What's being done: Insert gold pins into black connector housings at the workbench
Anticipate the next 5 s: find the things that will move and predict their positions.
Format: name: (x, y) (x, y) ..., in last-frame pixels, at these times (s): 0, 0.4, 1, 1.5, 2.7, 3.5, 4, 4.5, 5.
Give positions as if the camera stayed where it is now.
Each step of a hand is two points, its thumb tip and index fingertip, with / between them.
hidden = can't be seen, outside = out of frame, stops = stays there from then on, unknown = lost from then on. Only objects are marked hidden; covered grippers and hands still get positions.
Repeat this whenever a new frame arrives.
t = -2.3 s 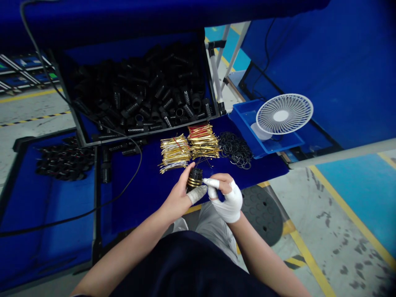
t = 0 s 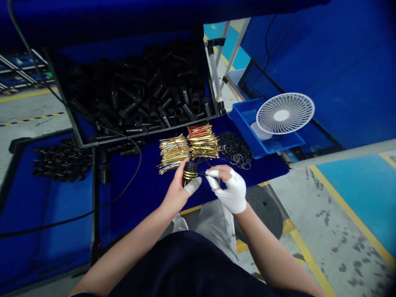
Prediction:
black connector housing: (190, 173) (192, 175) (196, 179) (195, 195) (186, 178) (194, 184) (194, 184) (180, 188) (108, 188)
left hand: (200, 180)/(189, 160) (200, 181)/(193, 161) (199, 190)/(196, 161) (194, 182)/(202, 179) (192, 176)/(189, 169) (200, 193)/(198, 169) (194, 190)/(191, 168) (176, 183)/(177, 172) (128, 186)/(117, 176)
right hand: (209, 178)/(207, 175) (203, 180)/(202, 178) (196, 181)/(194, 166) (193, 204)/(189, 186) (231, 155)/(227, 151) (194, 190)/(194, 176) (189, 194)/(190, 176) (177, 191)/(177, 182) (171, 153)/(169, 151)

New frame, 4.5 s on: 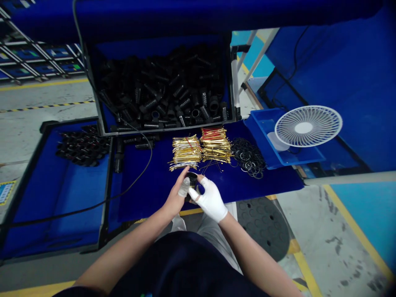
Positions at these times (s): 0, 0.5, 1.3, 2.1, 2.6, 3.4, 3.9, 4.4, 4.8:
black connector housing: (192, 186) (122, 176) (119, 179) stops
black connector housing: (144, 145) (144, 145) (150, 154) (169, 178) (172, 189) (189, 194) (193, 198) (184, 185) (185, 184)
gold pin with white wire: hidden hidden (206, 140) (183, 173) (187, 180) (196, 188) (193, 188) (185, 187) (183, 186)
left hand: (190, 180)/(189, 170) (141, 177)/(132, 166) (146, 149)/(149, 149) (177, 176)/(177, 172) (170, 173)/(182, 176) (189, 183)/(194, 177) (194, 188)/(194, 191) (188, 181)/(187, 182) (185, 179)/(183, 184)
right hand: (189, 188)/(188, 179) (185, 151)/(183, 149) (207, 137)/(206, 137) (180, 183)/(184, 186) (201, 175)/(200, 167) (197, 187)/(198, 190) (196, 190)/(197, 193) (229, 172)/(215, 184) (207, 171)/(197, 181)

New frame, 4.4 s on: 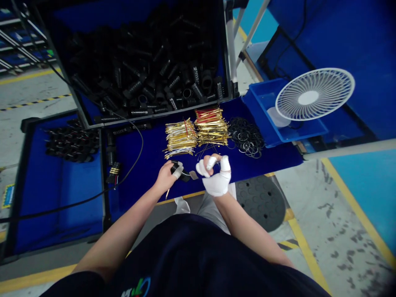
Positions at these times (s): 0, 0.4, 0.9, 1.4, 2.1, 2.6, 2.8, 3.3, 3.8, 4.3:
black connector housing: (181, 172) (182, 172) (181, 172) (166, 166) (168, 163) (169, 174) (179, 193) (180, 199) (190, 187) (186, 176)
gold pin with black wire: hidden hidden hidden (234, 120) (183, 159) (185, 161) (190, 180) (194, 187) (197, 183) (177, 183)
left hand: (184, 168)/(184, 169) (181, 167)/(180, 172) (178, 161)/(179, 164) (160, 153)/(170, 156) (179, 162)/(174, 155) (165, 158)/(175, 161) (182, 173)/(189, 183) (185, 181)/(195, 194) (188, 171)/(192, 164) (187, 169)/(189, 170)
right hand: (225, 155)/(211, 169) (202, 156)/(193, 167) (205, 138)/(206, 136) (254, 110)/(243, 113) (178, 167)/(181, 169) unknown

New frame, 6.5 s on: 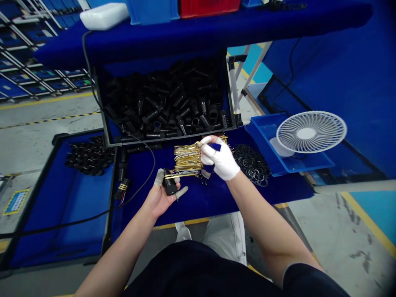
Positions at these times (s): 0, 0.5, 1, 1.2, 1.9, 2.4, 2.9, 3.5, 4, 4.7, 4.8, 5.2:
black connector housing: (170, 182) (171, 182) (174, 185) (176, 189) (183, 192) (187, 189) (189, 195) (184, 192) (184, 192) (183, 182) (189, 188) (191, 197)
gold pin with red wire: (204, 149) (187, 177) (188, 186) (191, 190) (203, 180) (200, 184) (184, 201) (178, 203) (179, 199) (201, 177) (208, 182) (204, 180)
left hand: (164, 171)/(173, 173) (179, 180)/(178, 174) (186, 191)/(180, 181) (192, 200)/(183, 184) (185, 188)/(182, 178) (185, 183)/(191, 176) (194, 191)/(191, 189) (187, 187)/(185, 184) (188, 184)/(184, 188) (198, 193)/(184, 175) (201, 203)/(188, 180) (194, 192)/(187, 182)
right hand: (200, 147)/(201, 146) (182, 188)/(187, 190) (183, 194)/(189, 196) (184, 197)/(190, 199) (189, 189)/(190, 188) (194, 187)/(194, 187) (197, 187)/(199, 190) (227, 172)/(214, 184) (203, 170)/(195, 181) (200, 184)/(198, 179) (200, 185)/(203, 186) (195, 185)/(196, 184)

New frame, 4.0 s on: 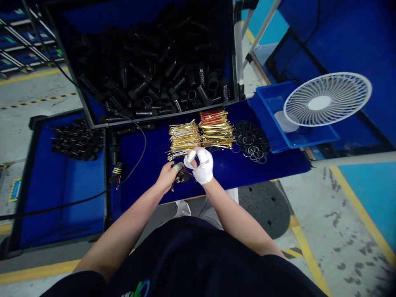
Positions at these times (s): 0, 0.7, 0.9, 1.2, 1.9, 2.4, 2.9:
black connector housing: (181, 173) (179, 163) (186, 169) (188, 179) (180, 156) (180, 157) (175, 166)
gold pin with red wire: (176, 181) (199, 158) (207, 163) (202, 161) hidden hidden hidden
left hand: (185, 166)/(181, 169) (195, 174)/(180, 156) (199, 184)/(185, 161) (191, 174)/(184, 164) (177, 141)/(180, 143) (180, 146)/(178, 145) (180, 148)/(179, 154)
right hand: (200, 149)/(193, 161) (198, 165)/(196, 160) (198, 166)/(201, 167) (192, 166)/(194, 165) (182, 168)/(186, 156) (185, 171)/(185, 152) (185, 180)/(182, 163)

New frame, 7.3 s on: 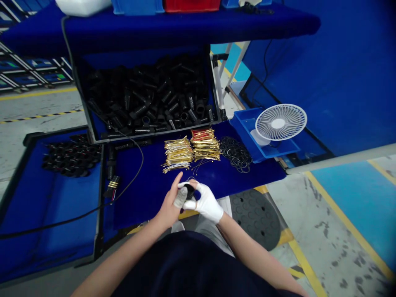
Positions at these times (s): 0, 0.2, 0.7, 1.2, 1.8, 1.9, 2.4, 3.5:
black connector housing: (187, 193) (174, 206) (170, 182) (173, 181) (177, 192) (179, 192) (174, 203) (116, 183)
thin black ring clip: hidden (188, 183) (185, 171) (180, 186) hidden hidden hidden hidden
left hand: (185, 190)/(188, 179) (171, 187)/(188, 201) (174, 185)/(171, 176) (178, 187)/(172, 172) (176, 198)/(175, 178) (176, 199)/(177, 179) (164, 186)/(186, 199) (138, 185)/(129, 175)
right hand: (182, 202)/(182, 188) (179, 201)/(179, 197) (191, 174)/(188, 173) (186, 190)/(182, 188) (177, 199)/(179, 181) (175, 202)/(177, 184) (177, 202)/(174, 196) (197, 187)/(194, 183)

